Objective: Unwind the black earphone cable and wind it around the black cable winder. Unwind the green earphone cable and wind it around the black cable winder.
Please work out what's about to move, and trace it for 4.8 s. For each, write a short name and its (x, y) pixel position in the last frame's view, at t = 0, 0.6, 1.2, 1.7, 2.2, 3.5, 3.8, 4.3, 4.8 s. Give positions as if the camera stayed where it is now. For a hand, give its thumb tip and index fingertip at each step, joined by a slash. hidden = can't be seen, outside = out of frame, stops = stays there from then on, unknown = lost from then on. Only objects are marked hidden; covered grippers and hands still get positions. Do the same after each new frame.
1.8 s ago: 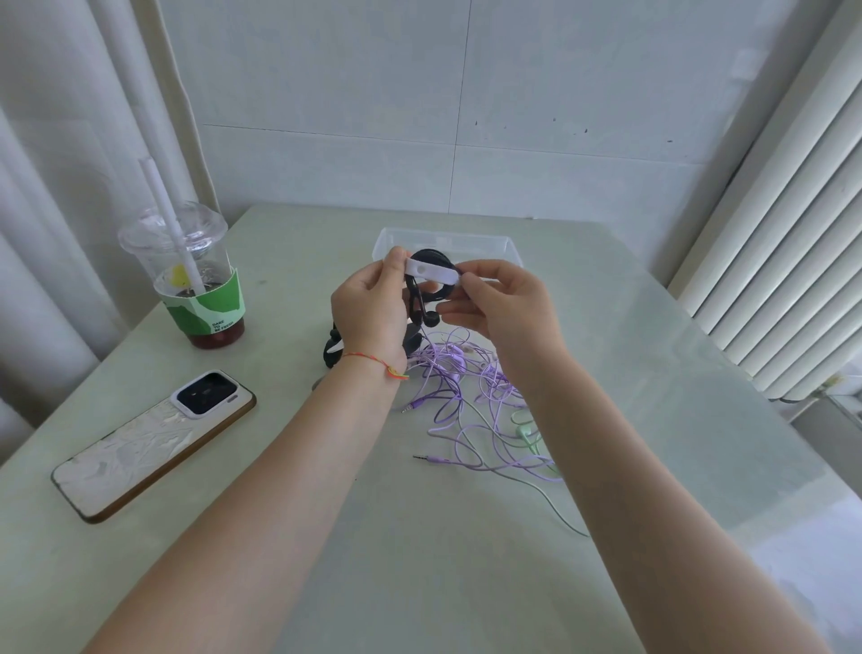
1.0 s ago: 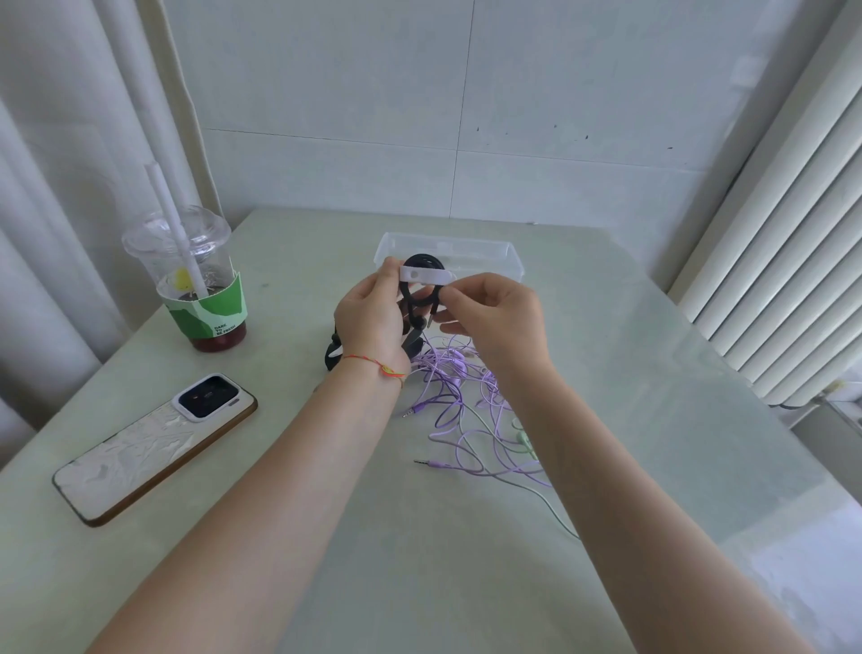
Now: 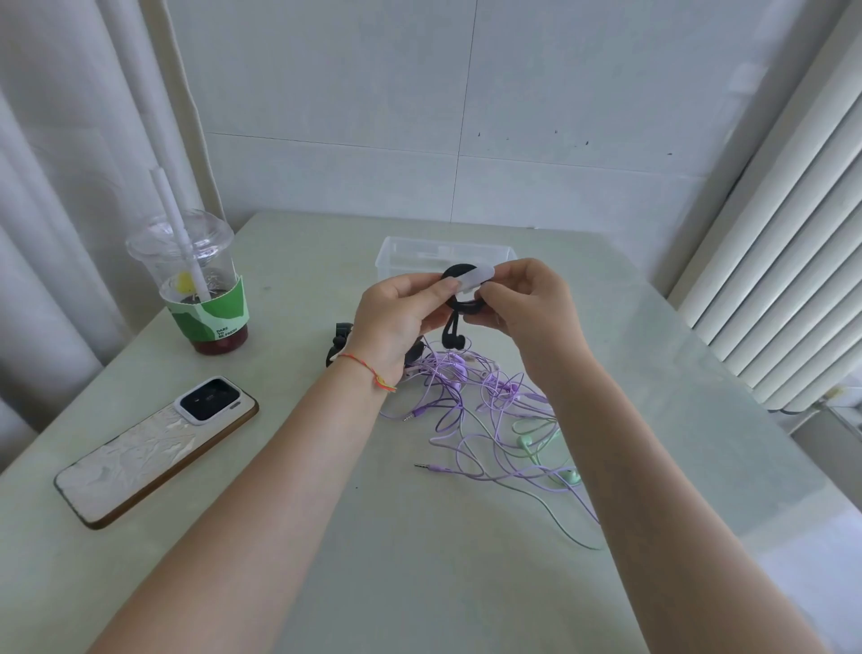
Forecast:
black earphones with pale cable winder: (465, 290) (455, 310) (482, 229) (449, 292) stops
black cable winders: (414, 352) (414, 352) (414, 352) (414, 352) hidden (422, 349) (392, 296) (343, 336) (343, 336)
white cable winders: hidden hidden (403, 337) (403, 337) (403, 337) (403, 337) (403, 337) (451, 344) (399, 333)
tangled purple earphones: (471, 387) (471, 387) (471, 387) (471, 387) (471, 387) (463, 411) (475, 379) (497, 370) (501, 373)
left hand: (454, 284)/(450, 284) (451, 298)/(450, 287) (405, 260)/(411, 259) (401, 274)/(401, 281) (434, 340)/(445, 338) (415, 357)/(429, 315) (390, 302)/(395, 263) (435, 346)/(439, 319) (391, 347)/(394, 319)
right hand: (490, 296)/(485, 282) (456, 307)/(460, 310) (489, 227)/(493, 228) (490, 255)/(466, 250) (472, 326)/(469, 329) (423, 364)/(432, 331) (476, 327)/(469, 333) (494, 269)/(480, 276) (533, 270)/(518, 272)

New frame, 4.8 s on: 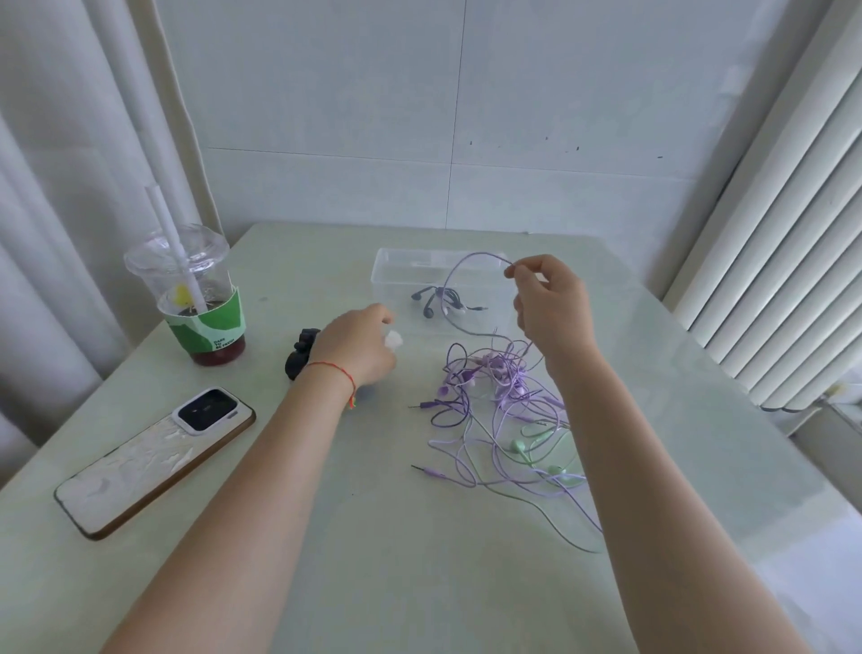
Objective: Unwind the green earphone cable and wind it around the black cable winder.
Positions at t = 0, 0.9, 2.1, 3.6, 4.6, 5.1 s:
white cable winders: (392, 340) hidden (341, 361) stops
tangled purple earphones: (490, 378) (472, 375) (452, 381) (443, 383) stops
left hand: (386, 354)/(389, 326) (423, 290)/(424, 268) (448, 328)/(454, 329) (442, 322)/(446, 322) (471, 308)/(462, 304) (487, 329)/(481, 301)
right hand: (523, 275)/(508, 277) (466, 308)/(460, 324) (545, 251)/(519, 262) (526, 277)/(513, 289) (466, 297)/(469, 321) (508, 288)/(507, 312)

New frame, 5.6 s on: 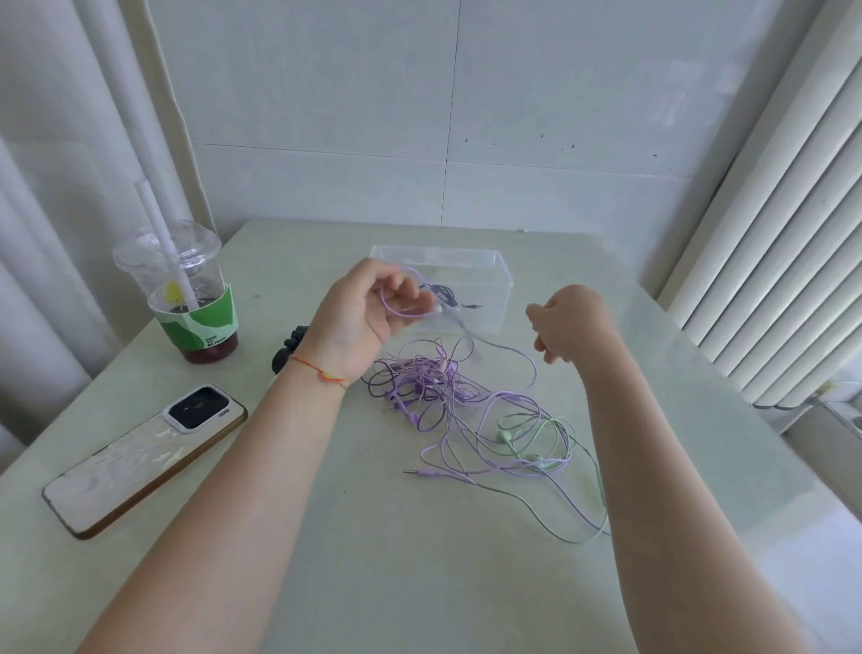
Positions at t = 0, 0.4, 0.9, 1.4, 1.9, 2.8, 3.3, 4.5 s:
tangled purple earphones: (434, 379) (432, 381) (428, 378) (430, 379) (429, 379) (428, 384) (427, 387) (437, 361)
left hand: (405, 268)/(396, 289) (455, 293)/(456, 312) (414, 284)/(427, 295) (443, 301)/(432, 337) (441, 307)/(441, 317) (445, 321)/(458, 319) (446, 352)/(448, 344) (419, 292)/(409, 296)
right hand: (541, 317)/(540, 344) (461, 315)/(442, 305) (552, 313)/(538, 306) (476, 298)/(471, 307) (517, 306)/(489, 293) (512, 290)/(485, 267) (469, 305)/(463, 318) (473, 327)/(464, 337)

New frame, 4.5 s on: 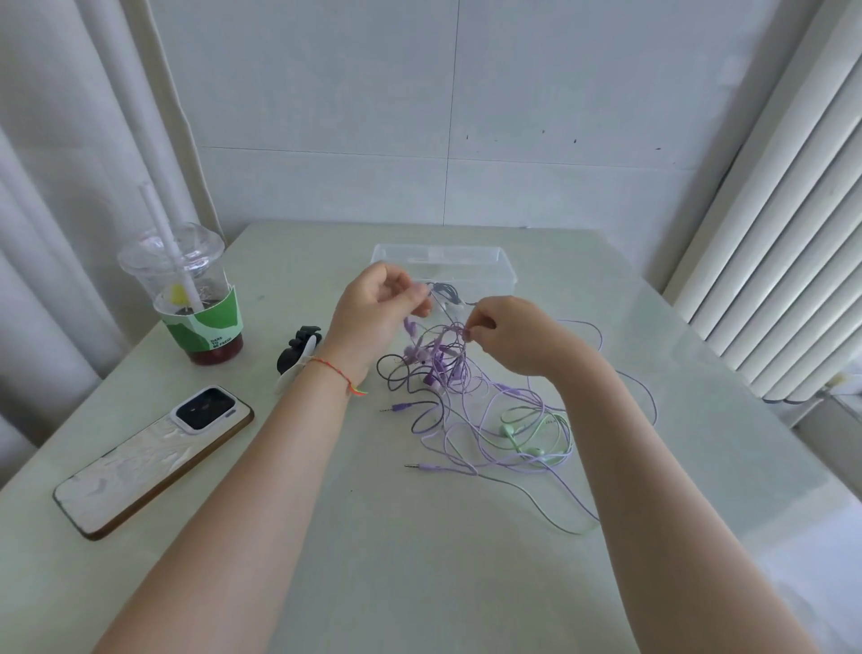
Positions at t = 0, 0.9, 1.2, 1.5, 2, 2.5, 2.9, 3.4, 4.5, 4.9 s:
tangled purple earphones: (442, 359) (454, 356) (459, 365) (456, 370) (426, 361) (436, 371) (445, 376) (445, 345) (442, 360) (440, 356)
left hand: (422, 290)/(412, 293) (468, 348)/(435, 318) (425, 298)/(429, 292) (466, 341)/(464, 318) (433, 319)/(423, 318) (444, 337)/(439, 333) (436, 359)/(445, 340) (461, 396)/(443, 351) (445, 338)/(434, 338) (450, 286)/(446, 339)
right hand: (477, 324)/(468, 334) (492, 272)/(475, 273) (479, 303)/(465, 309) (486, 272)/(471, 274) (524, 288)/(512, 295) (480, 334)/(459, 328) (478, 321)/(468, 326) (483, 279)/(475, 278) (491, 271)/(488, 275) (466, 291)/(468, 304)

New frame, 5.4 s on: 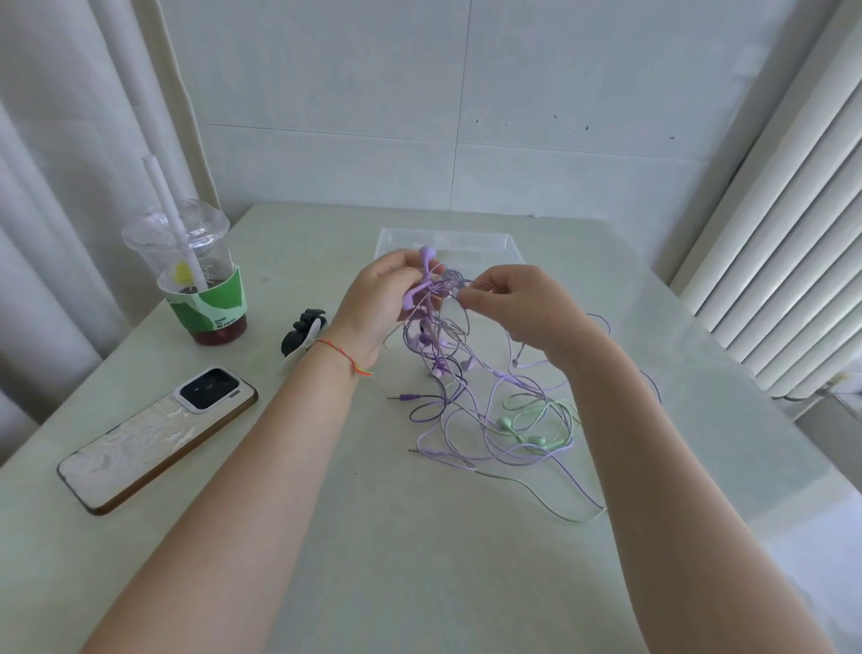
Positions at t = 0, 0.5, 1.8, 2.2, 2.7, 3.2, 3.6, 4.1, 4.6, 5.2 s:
tangled purple earphones: (438, 337) (440, 341) (451, 351) (442, 345) (451, 352) (447, 354) (442, 352) (440, 356) (440, 349) (447, 345)
left hand: (420, 276)/(438, 263) (446, 303)/(455, 288) (451, 333)/(458, 312) (443, 291)/(447, 281) (463, 326)/(463, 311) (455, 327)/(451, 312) (426, 313)/(462, 296) (447, 323)/(454, 299) (453, 303)/(455, 288) (462, 318)/(454, 304)
right hand: (460, 287)/(471, 306) (483, 296)/(470, 302) (471, 293)/(486, 307) (459, 298)/(482, 314) (465, 299)/(467, 319) (481, 290)/(482, 293) (475, 288)/(476, 291) (469, 295)/(471, 299) (455, 302)/(466, 301) (482, 272)/(479, 277)

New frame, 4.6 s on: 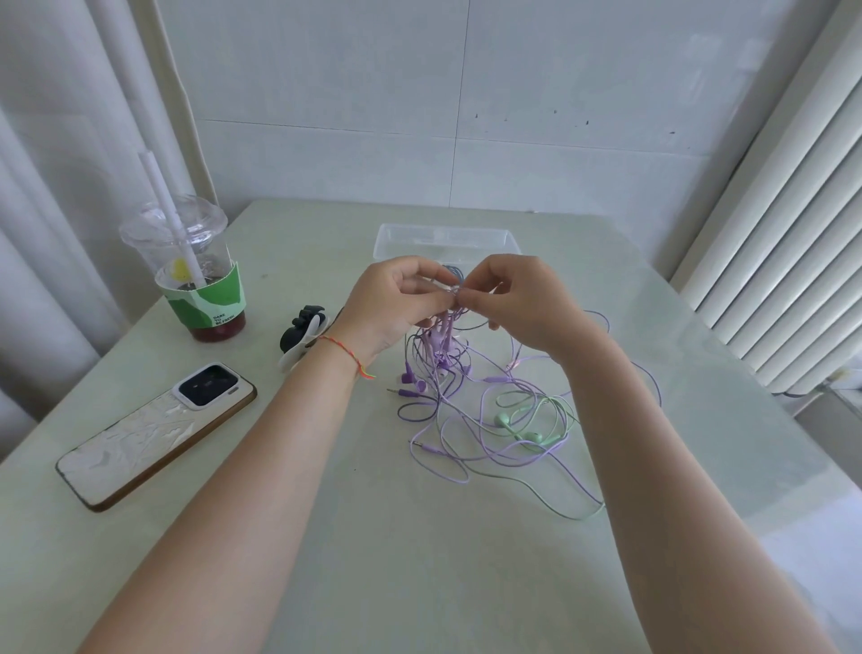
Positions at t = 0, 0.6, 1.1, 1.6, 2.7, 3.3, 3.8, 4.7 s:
tangled purple earphones: (439, 345) (447, 342) (440, 332) (438, 334) (442, 344) (436, 344) (426, 349) (456, 389)
left hand: (452, 299)/(454, 284) (461, 314)/(454, 301) (443, 279)/(453, 296) (432, 280)/(441, 291) (446, 321)/(449, 311) (432, 271)/(435, 278) (413, 279)/(416, 286) (477, 332)/(495, 337)
right hand: (455, 298)/(465, 297) (481, 268)/(478, 273) (486, 291)/(484, 295) (482, 301)/(472, 300) (469, 297)/(479, 297) (465, 289)/(482, 302) (540, 278)/(541, 290) (505, 439)/(528, 419)

